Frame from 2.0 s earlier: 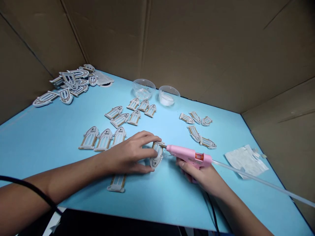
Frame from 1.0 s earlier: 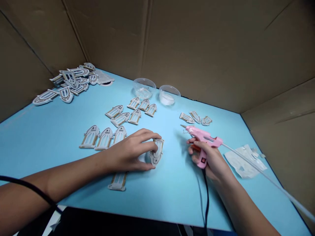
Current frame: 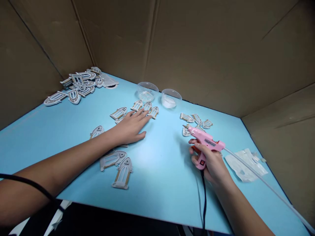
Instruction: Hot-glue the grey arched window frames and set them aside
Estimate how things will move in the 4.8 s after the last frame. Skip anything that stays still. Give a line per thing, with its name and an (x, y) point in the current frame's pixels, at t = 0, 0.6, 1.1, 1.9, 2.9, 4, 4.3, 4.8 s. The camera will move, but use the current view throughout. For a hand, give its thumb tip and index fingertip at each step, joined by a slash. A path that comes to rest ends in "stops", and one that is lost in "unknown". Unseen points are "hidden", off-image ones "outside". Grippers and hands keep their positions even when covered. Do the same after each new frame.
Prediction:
pink hot glue gun: (206, 141) (204, 142) (194, 150) (188, 165) (187, 166) (205, 143) stops
grey arched window frame: (154, 113) (152, 141) (154, 144) (164, 151) (162, 153) (156, 152) (155, 152) (153, 149)
left hand: (145, 132)/(152, 118) (148, 153)/(157, 135) (150, 154)/(152, 148) (158, 163)/(160, 161) (158, 163)/(159, 161) (153, 166)/(161, 145) (155, 150)/(156, 141) (150, 157)/(158, 142)
right hand: (193, 141)/(192, 141) (192, 143)/(191, 144) (182, 154)/(183, 156) (185, 166)/(192, 172) (185, 168)/(191, 173) (194, 143)/(190, 140) stops

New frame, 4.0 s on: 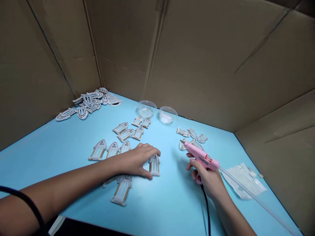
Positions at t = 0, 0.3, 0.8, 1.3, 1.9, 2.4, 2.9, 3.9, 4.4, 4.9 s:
pink hot glue gun: (201, 157) (202, 157) (202, 158) (194, 162) (182, 175) (184, 177) (184, 177) (188, 166) (203, 153) (201, 154)
left hand: (152, 181)/(159, 159) (153, 164)/(155, 155) (149, 171)/(157, 156) (144, 173)/(154, 154) (154, 182)/(159, 161) (154, 181)/(157, 161) (154, 181)/(157, 162) (155, 178)/(158, 158) (153, 178)/(157, 161) (156, 174)/(158, 156)
right hand: (189, 157)/(187, 155) (189, 158)/(187, 156) (188, 158)/(187, 157) (183, 166)/(183, 169) (179, 178)/(187, 184) (182, 180)/(188, 185) (182, 181)/(189, 185) (177, 172)/(174, 173) (194, 152)/(192, 154) (191, 154)/(189, 154)

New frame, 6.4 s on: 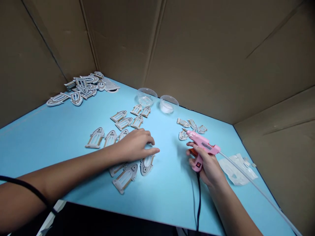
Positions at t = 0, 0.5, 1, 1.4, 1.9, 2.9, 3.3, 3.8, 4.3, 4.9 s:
pink hot glue gun: (202, 144) (204, 145) (203, 145) (204, 145) (204, 145) (206, 145) (206, 146) (199, 151) (200, 150) (194, 151)
grey arched window frame: (147, 165) (147, 165) (147, 165) (147, 165) (147, 165) (147, 165) (147, 165) (183, 149) (189, 143) (195, 138)
grey arched window frame: (137, 122) (137, 122) (137, 122) (137, 122) (137, 122) (137, 122) (144, 135) (147, 142) (147, 144) (153, 150)
grey arched window frame: (123, 134) (123, 134) (123, 134) (123, 134) (123, 134) (123, 134) (123, 134) (123, 134) (132, 121) (132, 123)
grey arched window frame: (125, 178) (125, 178) (125, 178) (125, 178) (125, 178) (125, 178) (125, 178) (135, 182) (126, 154) (121, 137)
grey arched window frame: (117, 169) (117, 169) (117, 169) (117, 169) (117, 169) (117, 169) (117, 169) (112, 143) (110, 131) (112, 130)
grey arched window frame: (110, 138) (110, 138) (110, 138) (110, 138) (110, 138) (110, 138) (110, 138) (110, 138) (101, 119) (104, 118)
left hand: (157, 146)/(152, 144) (155, 151)/(152, 153) (154, 151)/(153, 154) (153, 137)/(149, 141) (154, 152)/(153, 154) (147, 151)/(153, 147) (145, 141)/(147, 135) (126, 188)/(130, 178) (138, 150)/(144, 138) (150, 161)/(154, 147)
right hand: (193, 144)/(190, 143) (194, 144)/(191, 142) (194, 144)/(192, 142) (194, 145)/(192, 144) (193, 145)/(191, 143) (195, 144)/(193, 142) (195, 146)/(191, 145) (187, 152)/(182, 153) (189, 150)/(187, 148) (182, 151)/(181, 156)

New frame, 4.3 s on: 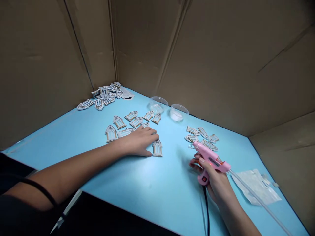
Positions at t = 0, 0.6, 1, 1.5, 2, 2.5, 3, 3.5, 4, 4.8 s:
pink hot glue gun: (211, 157) (204, 158) (195, 162) (196, 164) (192, 169) (187, 174) (187, 176) (188, 177) (187, 177) (188, 173)
grey arched window frame: (199, 151) (206, 146) stops
grey arched window frame: (157, 148) (163, 154) (162, 156) (164, 159) (158, 160) (162, 159) stops
grey arched window frame: (141, 156) (136, 137) stops
left hand: (149, 153)/(155, 142) (160, 165)/(164, 152) (157, 166)/(162, 155) (156, 167)/(160, 164) (155, 174)/(163, 152) (156, 174)/(163, 152) (158, 176)/(164, 154) stops
right hand: (199, 156)/(196, 155) (191, 157)/(190, 163) (184, 162)/(184, 167) (184, 163)/(186, 170) (181, 170)/(187, 177) (181, 176)/(187, 180) (181, 178)/(188, 182) (183, 179)/(189, 183) (183, 179)/(189, 182) (182, 175)/(182, 178)

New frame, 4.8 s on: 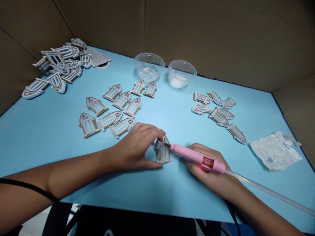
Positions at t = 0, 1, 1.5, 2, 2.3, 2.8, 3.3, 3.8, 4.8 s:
pink hot glue gun: (198, 159) (199, 149) (214, 133) (216, 132) (216, 133) (209, 136) (195, 154) stops
grey arched window frame: (163, 150) (164, 149) (162, 149) (160, 147) (158, 144) (157, 144) (162, 148) stops
left hand: (162, 166)/(162, 143) (162, 165)/(162, 143) (161, 165)/(163, 139) (154, 136)/(157, 126) (151, 151)/(164, 134) (151, 161)/(156, 137) (156, 160)/(164, 139) (158, 162)/(164, 142) (158, 163)/(163, 144)
right hand: (191, 162)/(192, 166) (191, 157)/(187, 157) (199, 136)/(197, 141) (201, 134)/(199, 138) (201, 135)/(200, 139) (195, 139)/(195, 144) (189, 158)/(198, 163) (190, 160)/(199, 164) (191, 161)/(200, 164)

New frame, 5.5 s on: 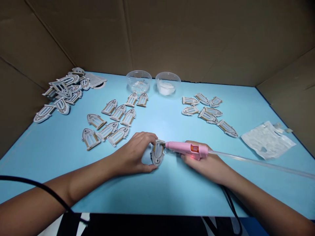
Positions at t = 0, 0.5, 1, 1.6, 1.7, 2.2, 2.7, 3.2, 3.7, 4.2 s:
pink hot glue gun: (188, 149) (197, 134) (197, 134) (199, 133) (203, 131) (207, 130) (187, 152) (187, 159) stops
grey arched window frame: (157, 153) (155, 153) (154, 153) (155, 146) (156, 145) (177, 137) (201, 129) stops
grey arched window frame: (128, 117) (128, 117) (128, 117) (128, 117) (128, 117) (140, 128) (151, 151) (153, 158) stops
left hand: (155, 166)/(158, 146) (153, 168)/(158, 144) (148, 142)/(151, 135) (145, 157)/(154, 140) (146, 155)/(156, 141) (140, 140)/(144, 127) (149, 161)/(157, 141) (152, 169)/(162, 147) stops
right hand: (184, 157)/(186, 158) (186, 141)/(186, 147) (185, 140)/(186, 145) (187, 137)/(188, 142) (191, 134)/(191, 140) (193, 132)/(192, 138) (181, 159)/(189, 162) (182, 163)/(192, 167) stops

